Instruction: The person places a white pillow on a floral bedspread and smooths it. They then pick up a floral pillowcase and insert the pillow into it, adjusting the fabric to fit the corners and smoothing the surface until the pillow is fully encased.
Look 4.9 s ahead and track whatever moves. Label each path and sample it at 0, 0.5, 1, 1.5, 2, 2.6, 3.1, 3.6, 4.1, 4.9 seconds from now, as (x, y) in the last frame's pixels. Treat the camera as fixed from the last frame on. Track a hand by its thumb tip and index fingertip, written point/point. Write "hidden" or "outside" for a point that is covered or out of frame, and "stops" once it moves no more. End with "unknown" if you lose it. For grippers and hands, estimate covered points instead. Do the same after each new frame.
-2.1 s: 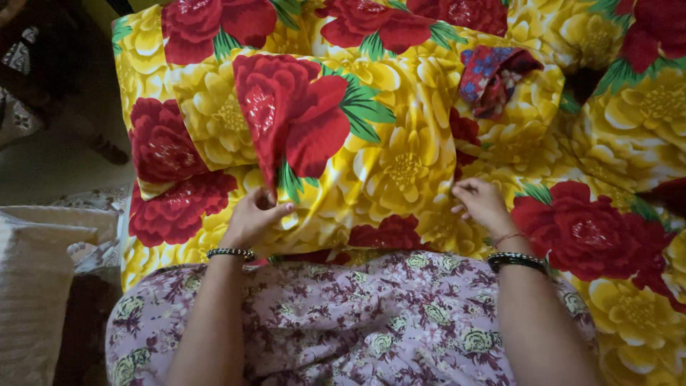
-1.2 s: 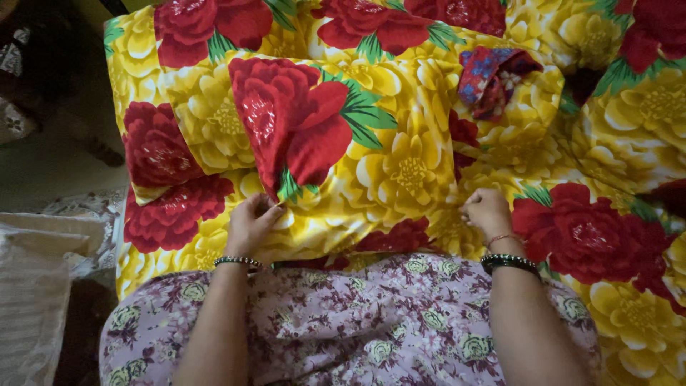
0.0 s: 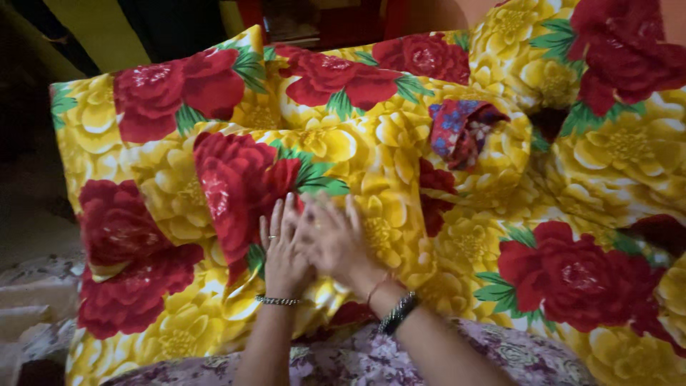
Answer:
pillow in yellow and red floral pillowcase: (318, 223) (323, 224) (325, 224) (334, 314) (324, 336) (329, 344) (327, 349) (321, 357) (318, 344) (322, 339)
left hand: (319, 239)/(308, 202) (268, 216)/(215, 201) (206, 232)/(213, 229) (205, 302)/(215, 299) (312, 285)/(296, 246) (347, 323)/(347, 290) (341, 345)/(342, 319) (331, 348)/(335, 319) (319, 312)/(317, 310) (333, 245)/(327, 261)
right hand: (301, 244)/(292, 214) (411, 207)/(410, 204) (438, 232)/(433, 200) (454, 259)/(438, 260) (332, 295)/(333, 257) (341, 358)/(359, 349) (350, 356)/(360, 358) outside outside outside/(326, 382)

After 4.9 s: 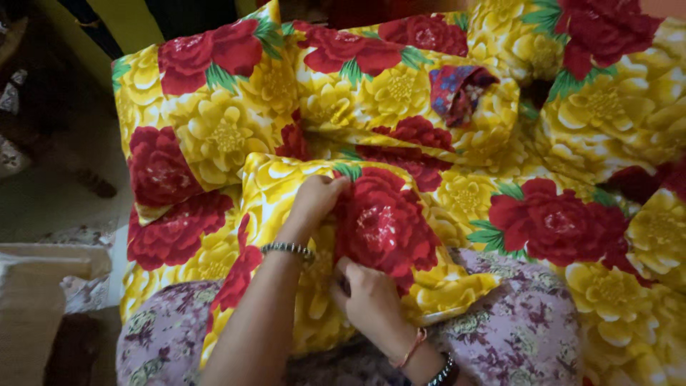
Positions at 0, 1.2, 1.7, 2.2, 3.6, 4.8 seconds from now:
pillow in yellow and red floral pillowcase: (338, 250) (331, 253) (330, 259) (331, 261) (343, 252) (333, 126)
left hand: (344, 180)/(339, 197) (352, 211)/(340, 185) (359, 220)/(346, 190) (354, 223)/(342, 193) (324, 192)/(313, 169) (237, 135)/(222, 109)
right hand: (332, 285)/(343, 274) (342, 220)/(345, 202) (416, 206)/(422, 198) (397, 208)/(404, 197) (376, 211)/(385, 192) (440, 130)/(448, 98)

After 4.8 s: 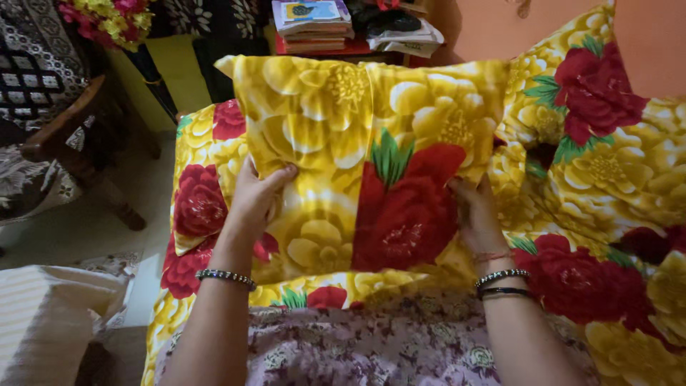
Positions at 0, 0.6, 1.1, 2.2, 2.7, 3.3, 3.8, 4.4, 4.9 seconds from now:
pillow in yellow and red floral pillowcase: (367, 169) (335, 206) (343, 204) (344, 204) (343, 205) (341, 221) (343, 216) stops
left hand: (292, 170)/(281, 150) (302, 178)/(286, 145) (342, 205)/(344, 190) (339, 172)/(345, 157) (345, 178)/(329, 171) (345, 141)/(342, 134) (331, 146)/(323, 137) (344, 225)/(331, 216) (282, 217)/(246, 214)
right hand: (456, 179)/(463, 154) (383, 183)/(410, 157) (348, 175)/(353, 167) (359, 164)/(358, 153) (337, 242)/(331, 224) (410, 166)/(411, 159) (419, 166)/(427, 149) (409, 233)/(418, 215) (412, 226)/(428, 217)

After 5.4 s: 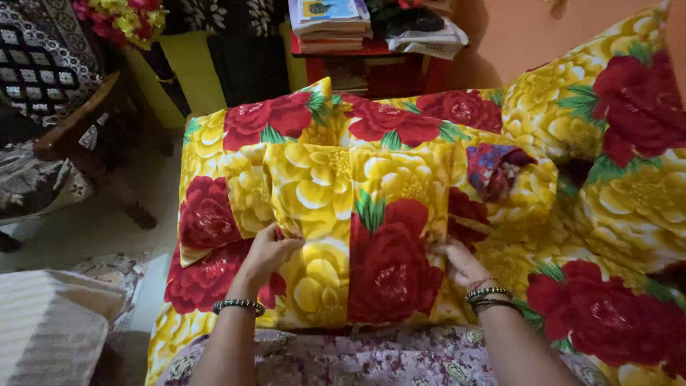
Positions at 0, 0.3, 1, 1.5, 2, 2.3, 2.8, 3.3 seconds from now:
pillow in yellow and red floral pillowcase: (357, 234) (382, 195) (384, 304) (374, 324) (364, 322) (366, 313) (379, 312) (396, 203)
left hand: (302, 240)/(298, 238) (305, 211)/(306, 206) (294, 229)/(293, 210) (378, 305)/(366, 269) (375, 336)/(362, 305) (359, 298)/(342, 297) (317, 243)/(299, 252) (281, 181)/(291, 171)
right hand: (430, 248)/(423, 241) (461, 239)/(455, 233) (462, 248)/(458, 245) (406, 283)/(412, 261) (397, 239)/(409, 214) (365, 270)/(374, 241) (453, 273)/(449, 270) (496, 232)/(496, 214)

